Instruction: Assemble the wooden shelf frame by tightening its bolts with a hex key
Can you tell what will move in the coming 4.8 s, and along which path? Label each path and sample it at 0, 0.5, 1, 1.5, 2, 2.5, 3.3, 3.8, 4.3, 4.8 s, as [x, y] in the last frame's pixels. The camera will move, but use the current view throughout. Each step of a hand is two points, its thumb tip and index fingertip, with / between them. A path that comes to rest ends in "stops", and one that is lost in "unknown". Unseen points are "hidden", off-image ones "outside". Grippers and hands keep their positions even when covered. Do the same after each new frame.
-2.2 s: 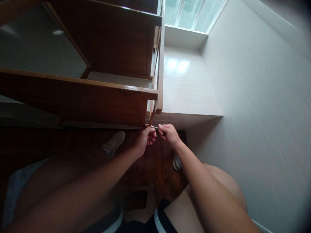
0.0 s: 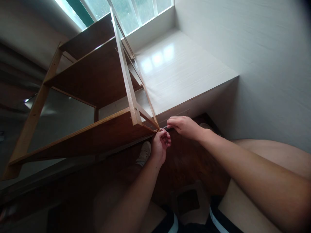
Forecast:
wooden shelf frame: [87, 91] [89, 90] [90, 89] [89, 88] [91, 88] [92, 88] stops

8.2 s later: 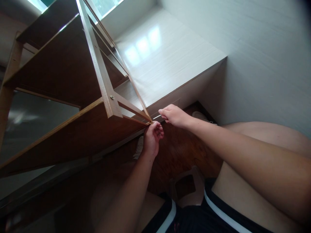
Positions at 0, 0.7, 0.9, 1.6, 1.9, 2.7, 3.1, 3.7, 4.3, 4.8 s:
wooden shelf frame: [64, 83] [65, 83] [65, 83] [65, 83] [65, 83] [61, 82] [64, 95] [61, 92] [59, 93] [58, 96]
left hand: [157, 123]/[160, 125] [157, 123]/[160, 125] [157, 124]/[160, 126] [157, 124]/[161, 126] [156, 123]/[161, 126] [156, 123]/[160, 126] [155, 122]/[160, 126] [156, 122]/[159, 126] [152, 123]/[155, 127] [152, 124]/[153, 129]
right hand: [159, 111]/[167, 119] [159, 117]/[164, 123] [158, 115]/[165, 122] [158, 114]/[166, 123] [157, 114]/[165, 121] [156, 115]/[164, 121] [155, 115]/[163, 122] [156, 113]/[162, 121] [153, 112]/[159, 119] [155, 117]/[160, 123]

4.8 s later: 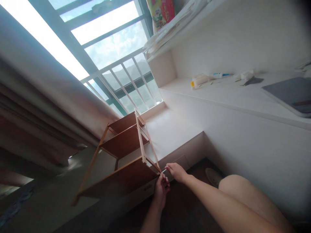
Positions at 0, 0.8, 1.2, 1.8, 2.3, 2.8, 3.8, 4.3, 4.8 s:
wooden shelf frame: [121, 152] [123, 152] [123, 153] [122, 152] [122, 154] [126, 152] [125, 157] [136, 151] [139, 148]
metal hex key: [165, 170] [165, 170] [166, 173] [172, 161] [168, 164] [164, 165] [160, 162] [158, 158] [160, 160]
left hand: [163, 173]/[165, 179] [164, 174]/[166, 177] [164, 175]/[167, 178] [163, 175]/[166, 177] [164, 181]/[165, 179] [164, 188]/[166, 187] [150, 149]/[146, 148] [152, 149]/[152, 149] [148, 155]/[146, 156]
right hand: [166, 168]/[169, 174] [166, 169]/[169, 175] [167, 168]/[170, 176] [171, 157]/[173, 165] [169, 161]/[171, 169] [166, 162]/[168, 170] [162, 159]/[162, 166] [159, 156]/[159, 163] [160, 155]/[161, 164]

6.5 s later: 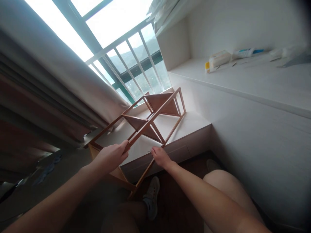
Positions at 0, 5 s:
wooden shelf frame: [138, 135] [121, 132]

